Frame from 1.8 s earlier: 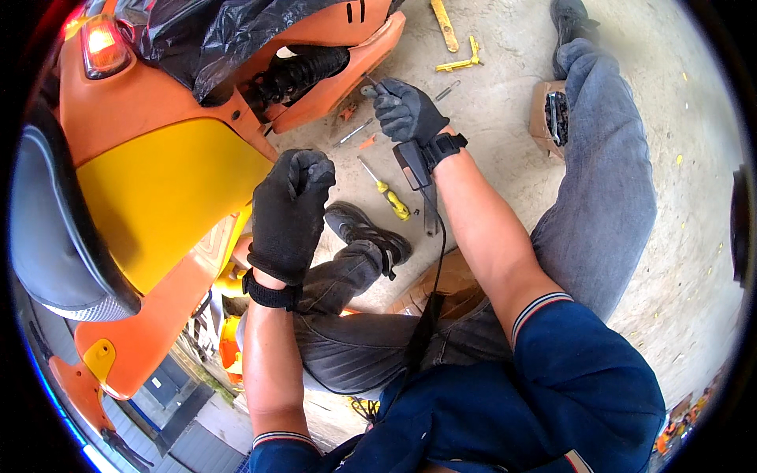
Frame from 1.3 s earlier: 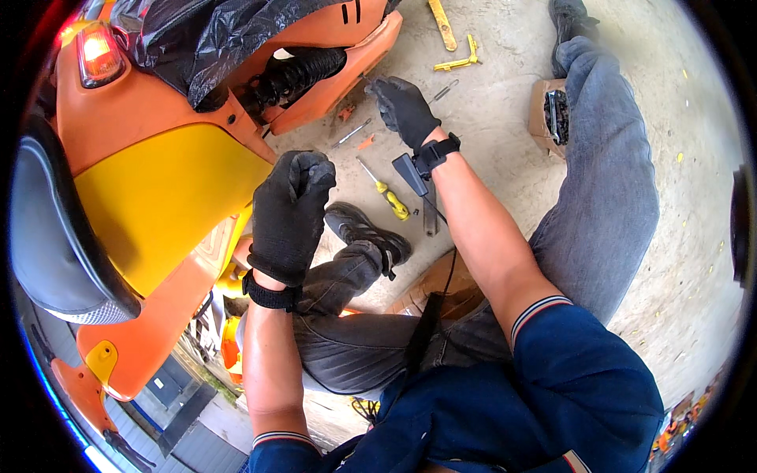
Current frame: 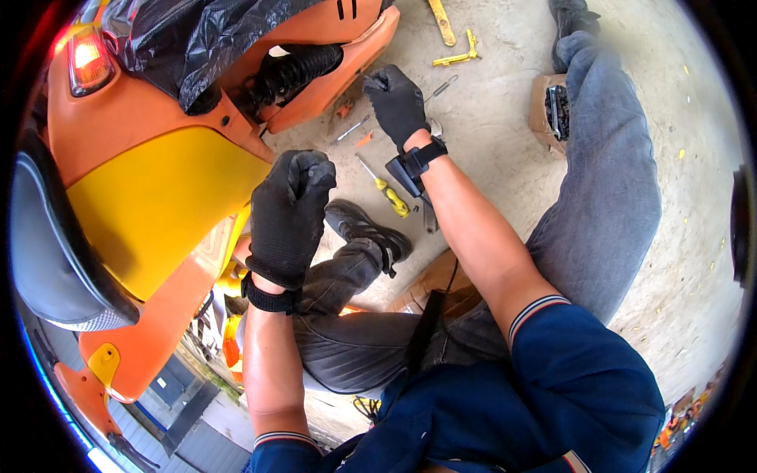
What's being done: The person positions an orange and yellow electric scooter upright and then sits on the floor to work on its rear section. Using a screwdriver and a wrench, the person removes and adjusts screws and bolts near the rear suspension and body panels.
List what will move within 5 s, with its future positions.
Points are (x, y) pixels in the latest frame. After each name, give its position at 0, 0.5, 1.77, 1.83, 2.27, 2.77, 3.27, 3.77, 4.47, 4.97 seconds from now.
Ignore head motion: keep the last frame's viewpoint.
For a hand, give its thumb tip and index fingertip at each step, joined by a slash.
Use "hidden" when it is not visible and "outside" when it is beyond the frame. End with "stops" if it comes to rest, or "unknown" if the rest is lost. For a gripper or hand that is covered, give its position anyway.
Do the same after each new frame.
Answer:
right hand: (370, 85)/(375, 83) (369, 80)/(366, 84) (387, 75)/(375, 84) (385, 76)/(375, 85) (383, 77)/(371, 89) (377, 78)/(365, 88) (394, 66)/(376, 78) (385, 73)/(380, 83) (383, 74)/(382, 83) (378, 75)/(381, 82)

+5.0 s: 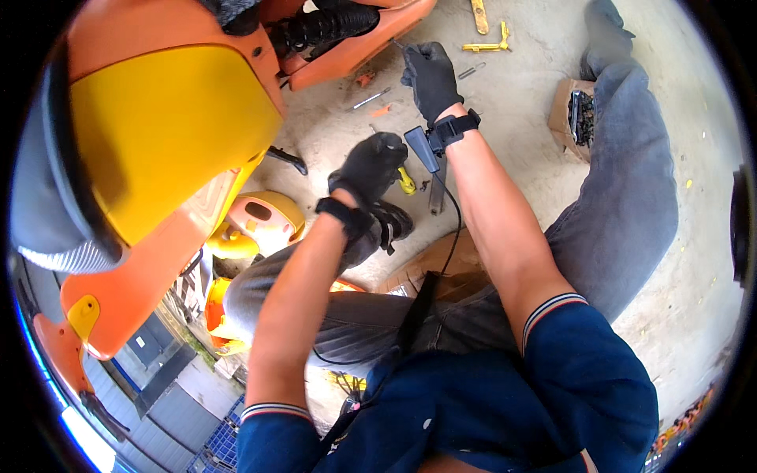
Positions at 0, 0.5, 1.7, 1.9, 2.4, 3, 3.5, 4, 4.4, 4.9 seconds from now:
small metal hex wrench: (400, 46) (398, 60) (396, 51) (395, 50) (400, 50) (403, 54) (391, 79) (365, 80) (373, 72) (408, 55)
left hand: (400, 153)/(403, 153) (376, 153)/(380, 136) (393, 153)/(392, 131) (394, 151)/(393, 129) (398, 151)/(395, 129) (398, 149)/(394, 127) (395, 147)/(392, 125) (393, 150)/(392, 129) (389, 150)/(388, 128) (363, 129)/(352, 115)
right hand: (408, 47)/(409, 54) (412, 51)/(399, 58) (409, 51)/(393, 61) (398, 56)/(397, 63) (416, 51)/(403, 62) (422, 49)/(407, 62) (385, 74)/(387, 64) (368, 63)/(357, 62) (361, 65)/(354, 63) (387, 51)/(386, 43)

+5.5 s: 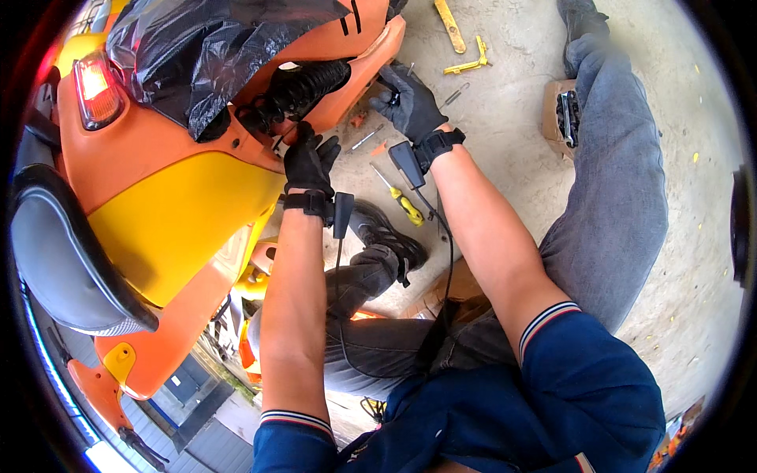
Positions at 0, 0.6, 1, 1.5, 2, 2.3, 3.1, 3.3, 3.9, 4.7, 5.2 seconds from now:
small metal hex wrench: (400, 88) (412, 68) (411, 52) (413, 63) (389, 92) (386, 93) (378, 171) hidden hidden hidden hidden
right hand: (382, 84)/(379, 67) (390, 62)/(391, 59) (377, 53)/(398, 44) (392, 56)/(400, 54) (382, 103)/(382, 86) (383, 100)/(387, 101) (379, 193)/(382, 191) (394, 219)/(399, 214) (424, 177)/(429, 175) (409, 188)/(410, 179) (453, 153)/(454, 159)

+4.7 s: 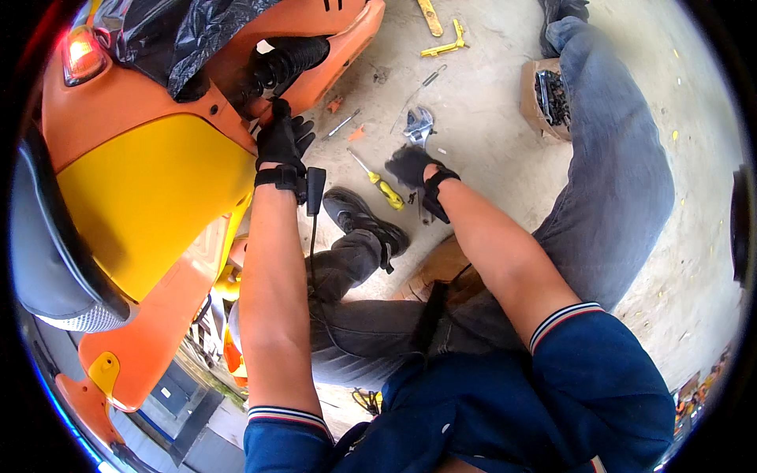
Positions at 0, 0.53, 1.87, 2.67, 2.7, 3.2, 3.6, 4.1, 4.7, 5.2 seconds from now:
small metal hex wrench: hidden hidden hidden (387, 108) (383, 104) (351, 92) (341, 94) stops
left hand: (283, 100)/(285, 106) (282, 101)/(283, 106) (269, 107)/(292, 122) (307, 109)/(318, 111) (311, 111)/(321, 112) (321, 115)/(321, 109) (281, 98)/(296, 97) (275, 98)/(293, 88) stops
right hand: (387, 173)/(388, 164) (431, 136)/(432, 142) (370, 153)/(377, 154) (368, 114)/(367, 115) (366, 109)/(362, 110) (329, 106)/(326, 113) (319, 105)/(314, 102) (319, 102)/(312, 109) (326, 98)/(321, 102) (322, 100)/(319, 99)

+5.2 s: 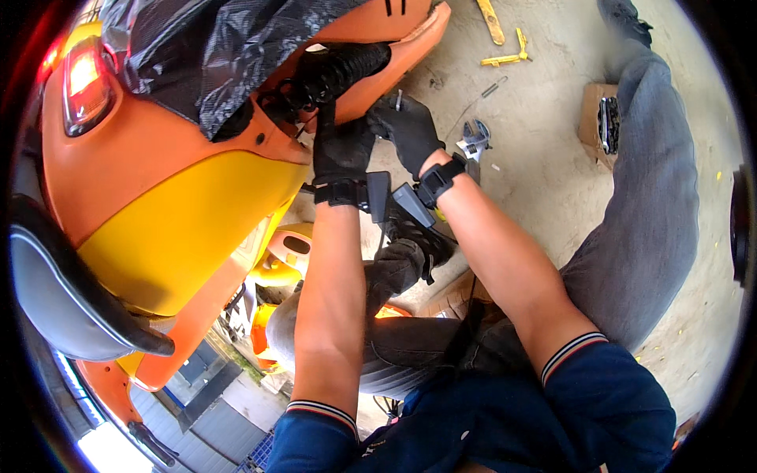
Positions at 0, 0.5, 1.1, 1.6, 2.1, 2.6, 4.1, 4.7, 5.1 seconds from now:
small metal hex wrench: (399, 102) (398, 103) (389, 108) (389, 109) (386, 104) (390, 106) (381, 105) (383, 108) (387, 104)
left hand: (329, 103)/(343, 87) (351, 104)/(347, 99) (350, 111)/(319, 99) (333, 97)/(321, 104) (328, 104)/(320, 103) (333, 98)/(326, 103) (325, 101)/(313, 93) (332, 102)/(328, 108) (326, 101)/(324, 118)
right hand: (378, 105)/(375, 104) (374, 108)/(371, 113) (372, 110)/(366, 120) (370, 110)/(365, 121) (361, 117)/(360, 118) (368, 115)/(364, 119) (359, 119)/(356, 117) (363, 115)/(359, 120) (365, 106)/(362, 117)

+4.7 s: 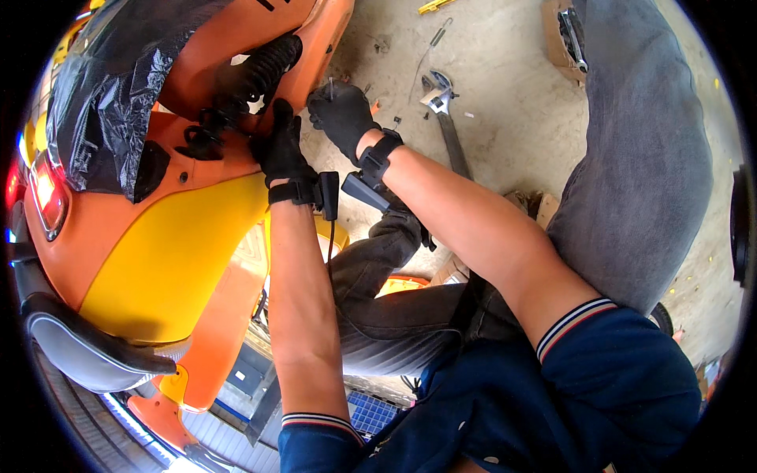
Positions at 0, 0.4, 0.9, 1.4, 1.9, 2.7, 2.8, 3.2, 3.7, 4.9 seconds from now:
small metal hex wrench: (331, 90) (334, 85) (325, 94) (336, 92) (335, 92) (333, 86) (339, 78) (339, 80) (363, 59) outside
left hand: (277, 102)/(281, 107) (273, 102)/(283, 117) (254, 127)/(268, 124) (282, 99)/(272, 109) (282, 101)/(272, 111) (283, 106)/(274, 118) (288, 97)/(275, 111) (291, 112)/(267, 127) (311, 101)/(270, 82) (300, 101)/(281, 68)
right hand: (313, 103)/(313, 109) (312, 94)/(314, 105) (307, 108)/(308, 110) (312, 111)/(314, 112) (314, 100)/(316, 113) (314, 102)/(315, 106) (322, 95)/(322, 100) (322, 107)/(324, 111) (347, 70)/(346, 88) outside

